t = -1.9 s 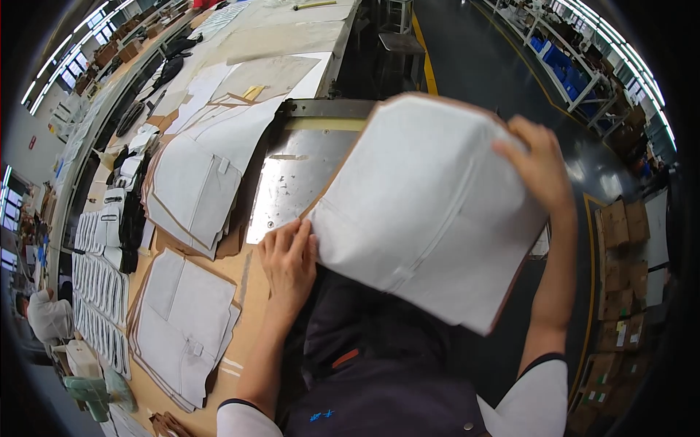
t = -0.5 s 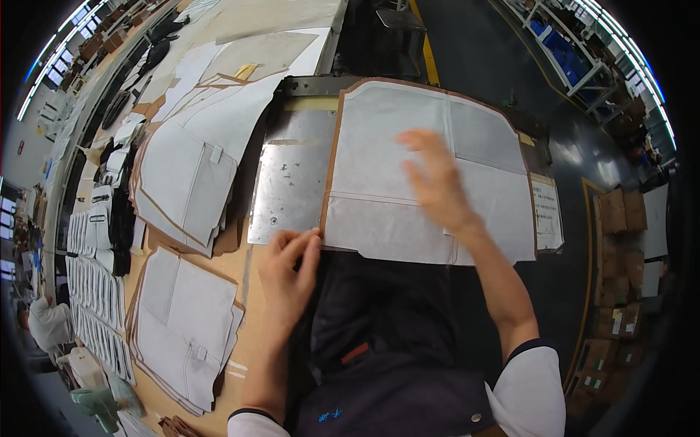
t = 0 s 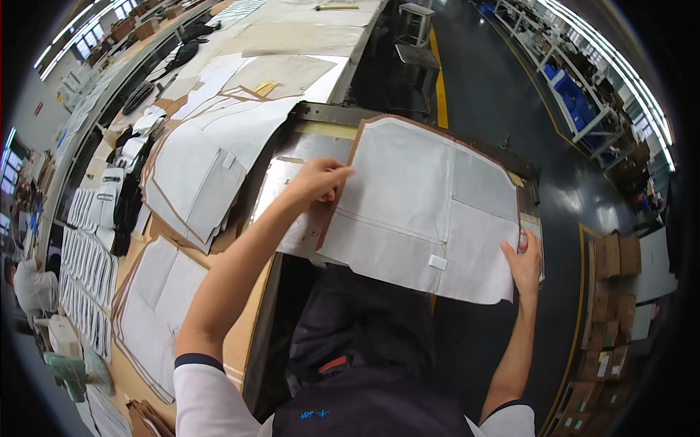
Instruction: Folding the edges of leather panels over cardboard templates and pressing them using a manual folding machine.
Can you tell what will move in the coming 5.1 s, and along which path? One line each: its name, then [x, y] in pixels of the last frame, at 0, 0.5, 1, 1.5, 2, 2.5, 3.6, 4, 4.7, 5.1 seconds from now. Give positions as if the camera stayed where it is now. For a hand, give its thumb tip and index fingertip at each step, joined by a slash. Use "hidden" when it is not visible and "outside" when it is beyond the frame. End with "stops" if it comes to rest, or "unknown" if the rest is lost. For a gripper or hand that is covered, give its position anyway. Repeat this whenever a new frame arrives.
white-lined brown leather panel: [427, 210] [330, 165] [223, 147] [213, 151] [191, 161] [179, 154] stops
white-lined brown leather panel: [162, 311] [162, 311] [162, 311] [162, 311] [162, 311] [174, 309] [173, 237] [385, 237] [414, 215] [415, 214]
left hand: [352, 171]/[343, 178] [232, 192]/[241, 197] [183, 194]/[184, 200] [163, 157]/[167, 165] [168, 197]/[173, 199] [200, 316]/[201, 311] [171, 321]/[187, 302] [292, 272]/[301, 269] [398, 164]/[402, 143] [395, 170]/[399, 146]
right hand: [506, 242]/[522, 231] [458, 161]/[467, 145] [275, 75]/[265, 63] [284, 138]/[243, 120] [281, 135]/[248, 118] [216, 264]/[217, 252] [235, 57]/[242, 63] [453, 129]/[454, 129] [411, 190]/[412, 163] [420, 184]/[423, 158]

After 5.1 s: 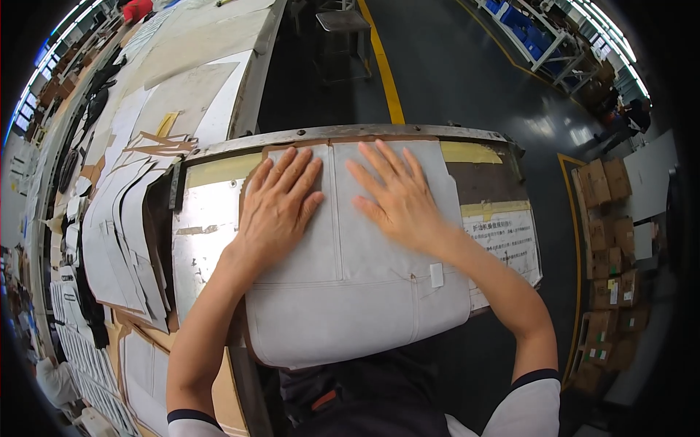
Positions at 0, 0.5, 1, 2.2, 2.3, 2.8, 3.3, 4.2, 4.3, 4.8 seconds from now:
white-lined brown leather panel: [355, 257] [361, 252] [369, 253] [364, 254] [370, 254] [383, 257] [372, 251] [352, 248] stops
left hand: [318, 196]/[317, 160] [328, 182]/[324, 149] [316, 179]/[314, 145] [319, 183]/[302, 147] [332, 192]/[314, 148] [320, 185]/[307, 151] [333, 196]/[320, 156] [340, 198]/[320, 162] [340, 200]/[320, 163] [334, 195]/[316, 162]
right hand: [357, 204]/[354, 166] [345, 179]/[348, 145] [348, 196]/[354, 156] [362, 178]/[370, 143] [371, 182]/[377, 147] [377, 190]/[391, 154] [390, 186]/[402, 153] [394, 198]/[408, 163] [394, 199]/[407, 165] [399, 192]/[405, 160]

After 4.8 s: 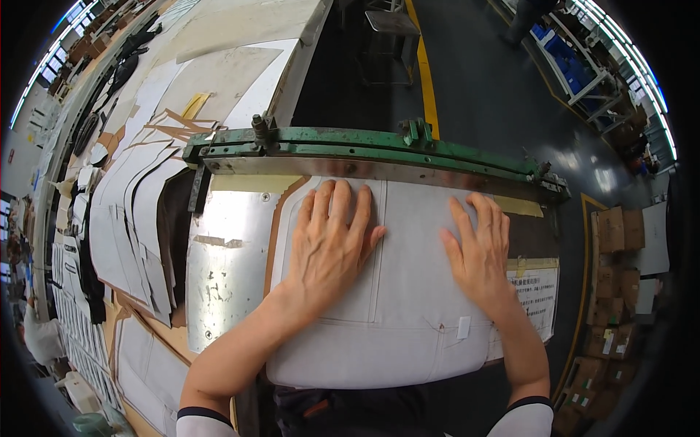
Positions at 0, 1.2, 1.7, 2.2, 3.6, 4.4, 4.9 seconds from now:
white-lined brown leather panel: [388, 295] [380, 337] [383, 332] [385, 334] [366, 331] [377, 332] [376, 335]
left hand: [376, 230]/[364, 191] [360, 287]/[368, 254] [359, 282]/[388, 250] [356, 286]/[377, 261] [299, 276]/[315, 240] [330, 279]/[365, 253] [328, 288]/[351, 260]
right hand: [442, 236]/[454, 204] [426, 270]/[428, 249] [432, 283]/[430, 263] [491, 300]/[486, 283] [397, 279]/[388, 257] stops

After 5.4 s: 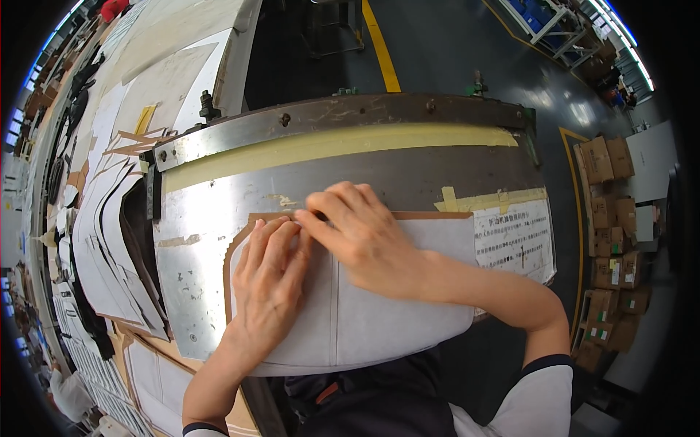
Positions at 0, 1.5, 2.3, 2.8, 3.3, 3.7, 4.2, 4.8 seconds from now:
white-lined brown leather panel: [350, 300] [355, 303] [341, 296] [287, 327] [379, 261] [358, 264] [374, 253] [370, 255]
left hand: [290, 259]/[305, 224] [318, 247]/[335, 212] [217, 361]/[190, 352] [123, 344]/[114, 331] [361, 119]/[382, 76] [337, 226]/[322, 181] [353, 184]/[326, 141] [310, 166]/[290, 132]
right hand: [334, 238]/[305, 212] [375, 236]/[349, 215] [305, 231]/[311, 194] [391, 260]/[407, 259] [441, 323]/[427, 330] [434, 370]/[428, 357] [374, 182]/[364, 144] [322, 167]/[324, 128]

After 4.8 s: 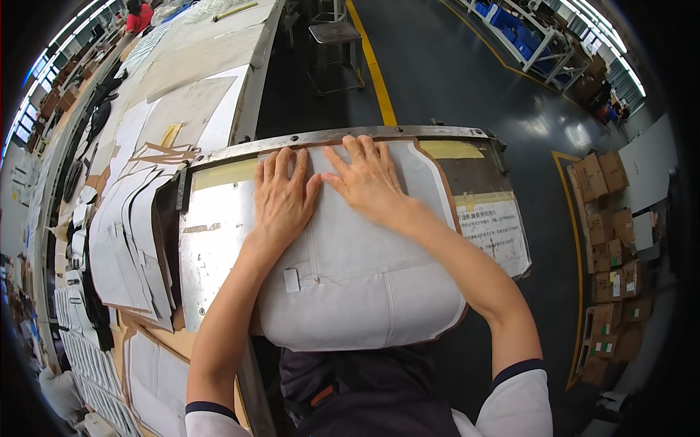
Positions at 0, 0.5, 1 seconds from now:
left hand: [315, 177]/[301, 150] [317, 179]/[307, 153] [303, 181]/[288, 157]
right hand: [324, 178]/[327, 149] [329, 191]/[337, 154] [368, 185]/[378, 153]

